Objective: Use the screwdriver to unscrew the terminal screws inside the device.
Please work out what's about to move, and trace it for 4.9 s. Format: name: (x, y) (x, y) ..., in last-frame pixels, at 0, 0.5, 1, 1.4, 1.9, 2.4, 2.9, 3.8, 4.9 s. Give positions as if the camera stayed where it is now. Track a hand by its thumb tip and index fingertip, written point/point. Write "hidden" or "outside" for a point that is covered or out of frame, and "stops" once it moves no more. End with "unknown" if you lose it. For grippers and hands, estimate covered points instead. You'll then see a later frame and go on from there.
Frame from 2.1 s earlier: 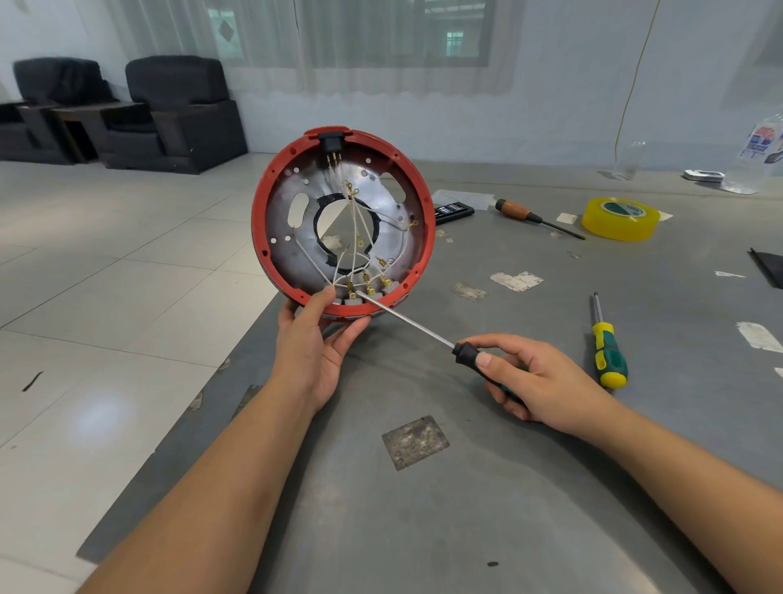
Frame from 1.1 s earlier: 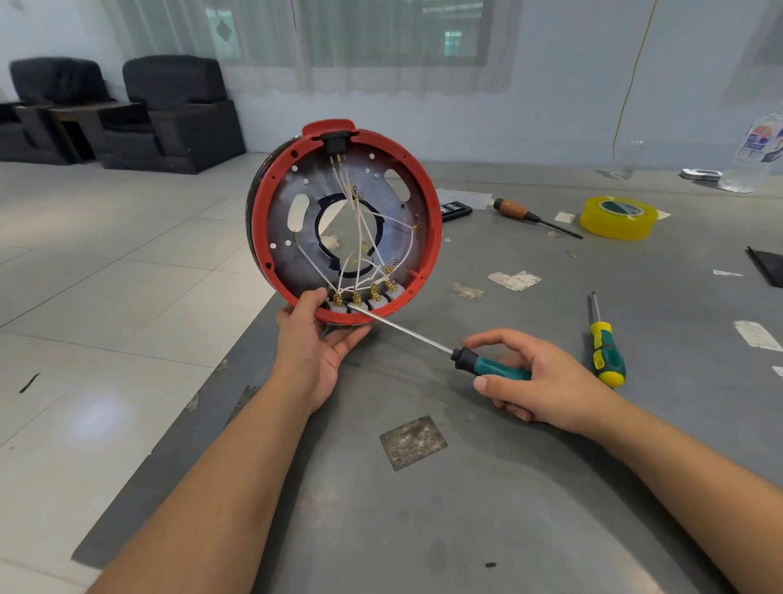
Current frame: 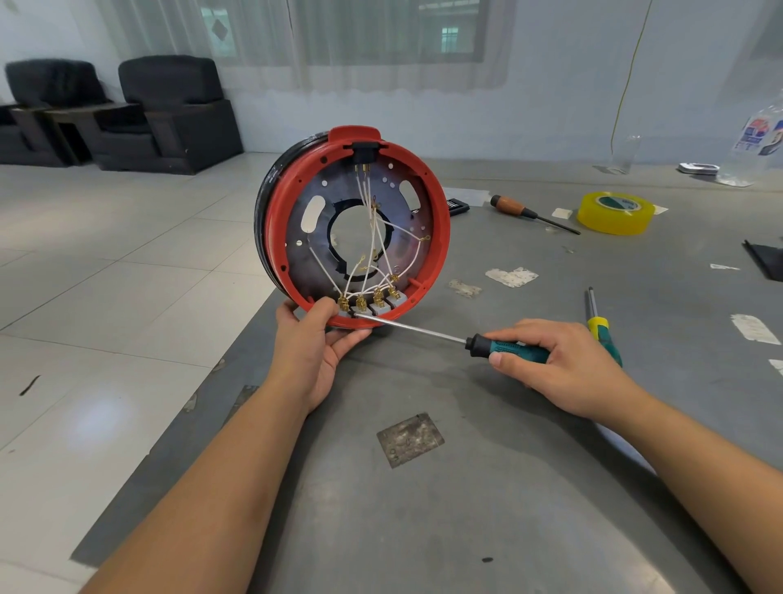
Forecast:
round red and black appliance base: (354, 228) (366, 226) (330, 223) (328, 223) (336, 222) (336, 224) (320, 223) (311, 223) (340, 219)
teal and black screwdriver: (475, 344) (480, 342) (460, 353) (462, 347) (468, 346) (466, 349) (458, 351) (458, 348) (468, 350)
left hand: (341, 307)/(321, 290) (346, 308)/(322, 281) (334, 307)/(315, 294) (334, 306)/(316, 292) (338, 307)/(310, 289) (340, 308)/(308, 291) (332, 306)/(303, 292) (329, 303)/(307, 296) (338, 305)/(315, 283)
right hand: (493, 354)/(482, 339) (499, 351)/(485, 337) (477, 364)/(464, 352) (479, 358)/(469, 342) (486, 356)/(471, 341) (482, 356)/(467, 342) (473, 366)/(463, 337) (474, 359)/(462, 342) (484, 360)/(471, 343)

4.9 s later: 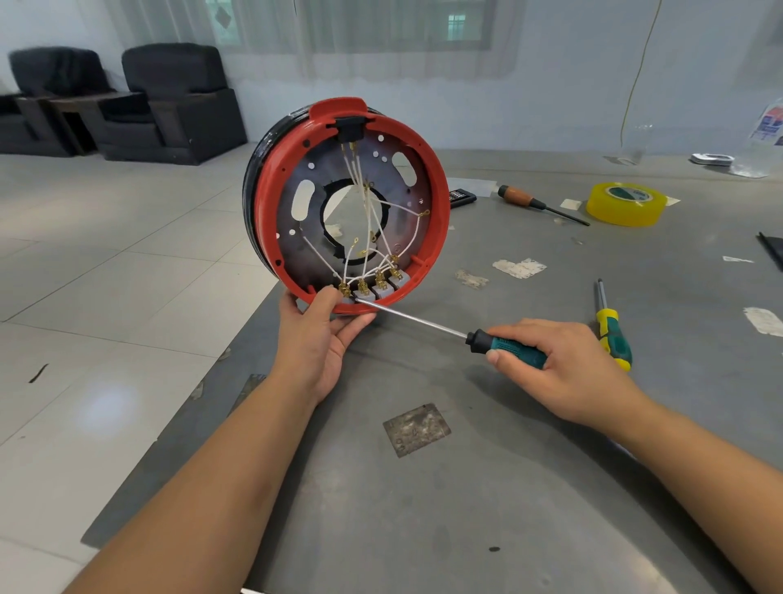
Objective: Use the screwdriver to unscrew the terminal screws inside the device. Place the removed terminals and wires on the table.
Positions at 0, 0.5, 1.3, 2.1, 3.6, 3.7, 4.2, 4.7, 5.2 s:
round red and black appliance base: (346, 207) (325, 210) (323, 211) (318, 213) (321, 215) (321, 216) (331, 216) stops
teal and black screwdriver: (476, 340) (460, 345) (462, 342) (459, 344) (510, 293) (518, 299) (522, 322) (532, 335) (532, 335)
left hand: (344, 295)/(321, 272) (336, 292)/(318, 285) (337, 291)/(319, 285) (334, 288)/(329, 285) (339, 288)/(333, 287) stops
right hand: (492, 350)/(479, 333) (475, 357)/(466, 339) (478, 354)/(465, 337) (478, 355)/(460, 336) (524, 302)/(516, 297) (528, 304)/(526, 311) (531, 356)/(532, 343) (423, 319)/(422, 320) (375, 318)/(367, 325)

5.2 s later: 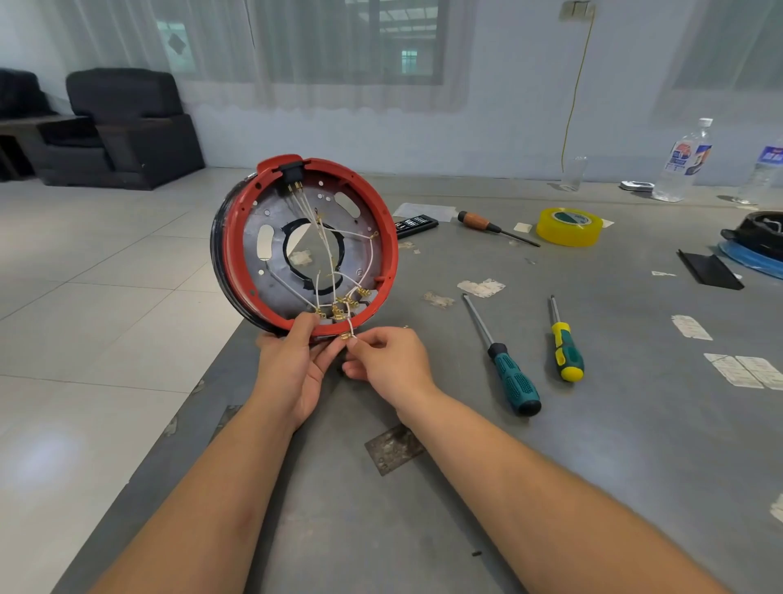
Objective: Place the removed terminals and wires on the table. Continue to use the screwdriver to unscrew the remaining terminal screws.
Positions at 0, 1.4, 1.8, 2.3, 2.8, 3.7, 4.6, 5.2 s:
round red and black appliance base: (305, 246) (360, 237) (363, 238) (364, 239) (364, 235) (375, 246) (374, 247) (341, 245)
teal and black screwdriver: (497, 350) (497, 350) (497, 350) (497, 350) (497, 350) (442, 332) (432, 336) (456, 312)
white wire with brass terminals: (354, 334) (507, 275) (504, 264) (504, 263) (514, 274) stops
left hand: (320, 318)/(311, 314) (364, 302)/(359, 298) (366, 300)/(358, 299) (366, 300)/(351, 301) (361, 292)/(340, 292) (348, 288)/(338, 289) (380, 314)/(333, 296) (357, 305)/(312, 302)
right hand: (351, 341)/(344, 348) (514, 274)/(522, 271) (491, 284)/(490, 286) (496, 283)/(492, 288) (473, 321)/(493, 316) (417, 293)/(429, 302) (409, 289)/(416, 307) (445, 322)/(450, 288)

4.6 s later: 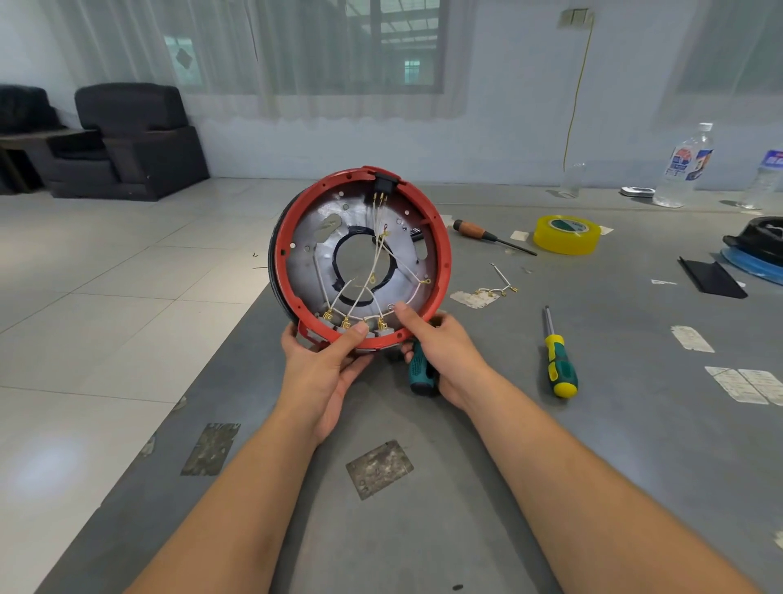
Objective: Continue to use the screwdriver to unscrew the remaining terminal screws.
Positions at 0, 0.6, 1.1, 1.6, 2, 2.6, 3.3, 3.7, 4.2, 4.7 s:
round red and black appliance base: (360, 260) (326, 258) (305, 257) (309, 257) (323, 256) (331, 259) (333, 262) stops
teal and black screwdriver: (420, 350) (445, 326) (440, 321) (447, 316) (459, 286) (454, 281) (467, 276) (459, 276) (457, 275) (454, 279)
left hand: (365, 329)/(319, 310) (342, 319)/(297, 316) (323, 315)/(277, 318) (327, 316)/(281, 317) (334, 319)/(289, 315) (334, 323)/(286, 310) (333, 329)/(297, 310) stops
right hand: (395, 303)/(404, 320) (432, 336)/(438, 300) (441, 360)/(439, 317) (479, 330)/(482, 309) (491, 277)/(506, 261) (478, 260)/(521, 236) (481, 256)/(528, 229) (473, 257)/(515, 223) (469, 256)/(512, 217) (465, 270)/(506, 231)

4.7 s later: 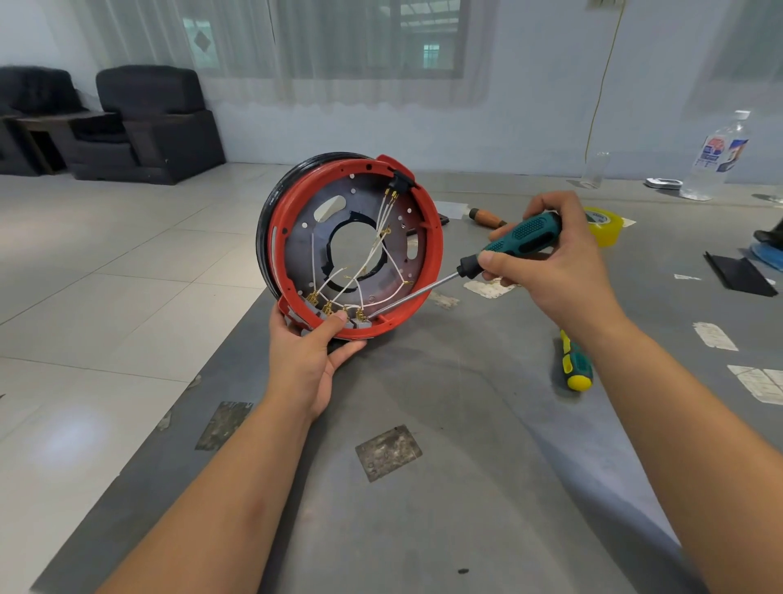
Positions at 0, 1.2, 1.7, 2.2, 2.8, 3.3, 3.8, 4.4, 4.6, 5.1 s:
round red and black appliance base: (350, 247) (328, 241) (316, 239) (312, 239) (338, 244) (348, 235) (357, 236) (328, 238) (321, 238) (316, 240)
teal and black screwdriver: (469, 267) (471, 316) (466, 322) (457, 328) (473, 320) (476, 319) (473, 320) (452, 333) (448, 336) (443, 349)
left hand: (347, 318)/(313, 292) (334, 313)/(304, 294) (330, 311)/(303, 300) (331, 309)/(295, 301) (331, 299)/(305, 295) (331, 311)/(317, 290) (334, 316)/(317, 289) (319, 313)/(303, 296) (317, 312)/(303, 300) (316, 312)/(303, 302)
right hand: (481, 256)/(526, 218) (510, 322)/(520, 303) (504, 332)/(513, 315) (490, 347)/(508, 333) (520, 317)/(524, 302) (521, 320)/(533, 302) (518, 324)/(532, 299) (488, 346)/(492, 323) (480, 355)/(485, 328) (470, 378)/(483, 354)

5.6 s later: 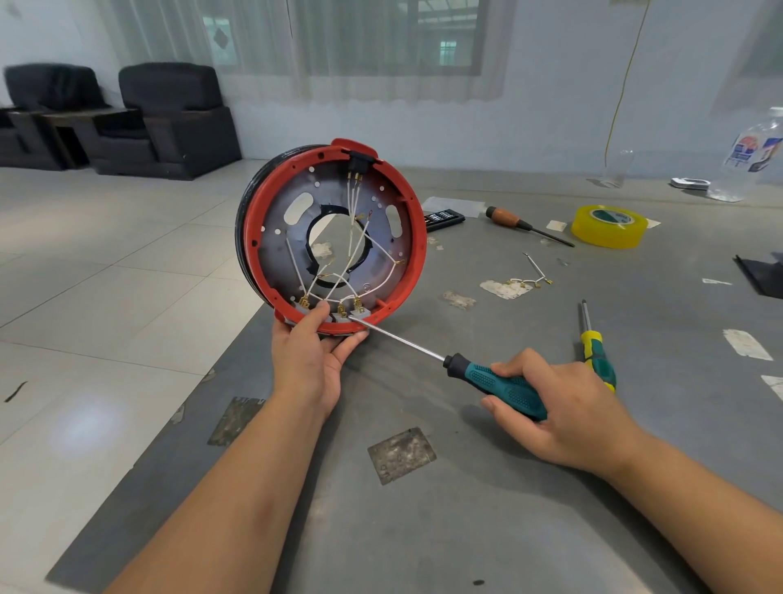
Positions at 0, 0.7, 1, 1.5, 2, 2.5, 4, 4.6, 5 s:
round red and black appliance base: (332, 238) (328, 236) (334, 235) (325, 235) (354, 236) (364, 238) (352, 239) (347, 239) (354, 234)
teal and black screwdriver: (455, 365) (453, 363) (483, 343) (465, 387) (452, 385) stops
white wire with brass terminals: hidden hidden hidden (323, 289) (346, 292) (347, 289) (484, 282) stops
left hand: (329, 308)/(317, 298) (329, 307)/(318, 299) (332, 304)/(315, 291) (324, 297)/(307, 288) (343, 298)/(328, 290) (346, 294)/(340, 295) (344, 294)/(330, 294) (342, 293)/(330, 295) (350, 297)/(325, 291)
right hand: (488, 400)/(498, 372) (486, 388)/(474, 360) (517, 360)/(507, 339) (507, 404)/(488, 380) (466, 393)/(465, 367) (361, 293)/(365, 286) (486, 285)/(488, 286) (490, 278)/(495, 283) (403, 284)/(414, 269)

